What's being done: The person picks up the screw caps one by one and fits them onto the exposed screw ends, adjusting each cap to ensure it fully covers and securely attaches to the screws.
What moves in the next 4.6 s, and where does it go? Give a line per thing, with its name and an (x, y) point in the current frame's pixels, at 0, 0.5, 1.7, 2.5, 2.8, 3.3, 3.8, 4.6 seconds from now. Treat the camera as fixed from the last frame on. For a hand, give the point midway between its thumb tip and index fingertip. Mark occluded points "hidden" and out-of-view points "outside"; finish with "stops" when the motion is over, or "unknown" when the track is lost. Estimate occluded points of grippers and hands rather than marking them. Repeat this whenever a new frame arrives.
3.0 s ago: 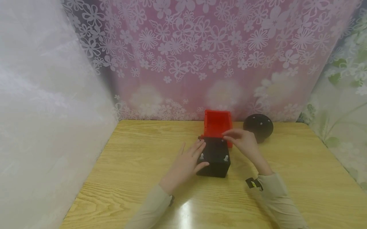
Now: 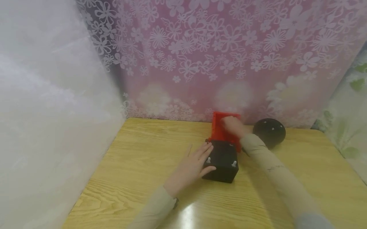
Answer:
small red screw cap: hidden hidden hidden (222, 125) (225, 125) (231, 125) (232, 127) (224, 134)
right hand: (226, 124) (227, 125) (225, 129) (226, 125) (229, 124) (235, 123) (237, 127) (229, 133)

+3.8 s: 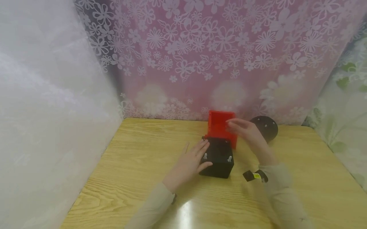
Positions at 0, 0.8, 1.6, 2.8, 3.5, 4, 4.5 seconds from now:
small red screw cap: (227, 124) (219, 131) (212, 138) (205, 154) stops
right hand: (231, 124) (224, 130) (215, 137) (208, 153) (210, 149) (227, 128) (233, 115)

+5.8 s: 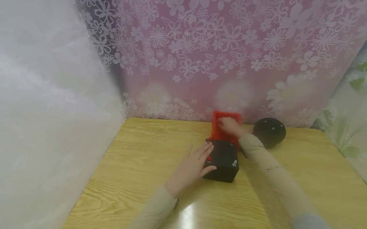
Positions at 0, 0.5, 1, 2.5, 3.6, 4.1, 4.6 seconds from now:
small red screw cap: hidden hidden hidden (225, 123) (237, 132) (241, 138) (243, 142)
right hand: (222, 124) (226, 127) (227, 126) (229, 121) (243, 129) (247, 136) (248, 141)

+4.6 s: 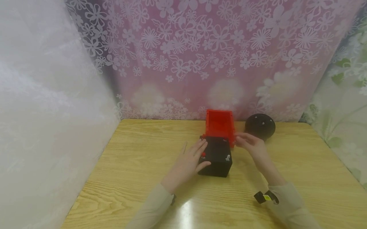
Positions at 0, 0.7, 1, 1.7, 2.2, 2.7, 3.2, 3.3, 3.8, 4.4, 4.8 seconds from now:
small red screw cap: (235, 138) (232, 145) (231, 149) (217, 166) (217, 167) (224, 162) stops
right hand: (239, 136) (235, 144) (234, 148) (230, 160) (229, 162) (230, 161) (232, 158) (233, 157) (235, 156) (228, 159) (228, 160)

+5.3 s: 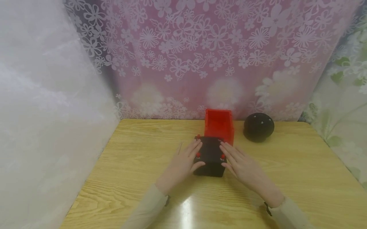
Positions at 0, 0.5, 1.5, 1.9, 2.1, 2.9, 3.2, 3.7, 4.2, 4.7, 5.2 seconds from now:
black cube block with screws: (210, 156) (204, 156) (192, 152) (191, 151) (190, 150) (189, 143) (188, 141) (188, 137) (188, 134) (187, 131) (187, 128)
left hand: (207, 153) (201, 152) (190, 149) (187, 147) (187, 147) (185, 140) (185, 138) (184, 134) (185, 130) (184, 127) (184, 123)
right hand: (224, 156) (219, 155) (206, 151) (204, 150) (204, 149) (202, 140) (202, 139) (201, 135) (201, 131) (200, 128) (199, 125)

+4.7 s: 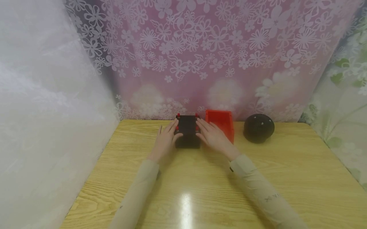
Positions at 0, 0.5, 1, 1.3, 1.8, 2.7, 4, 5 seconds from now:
left hand: (184, 127) (184, 124) (184, 124) (181, 123) (175, 129) (218, 127) (257, 121) (257, 124)
right hand: (200, 129) (199, 126) (199, 125) (201, 125) (211, 132) (249, 127) (270, 122) (269, 124)

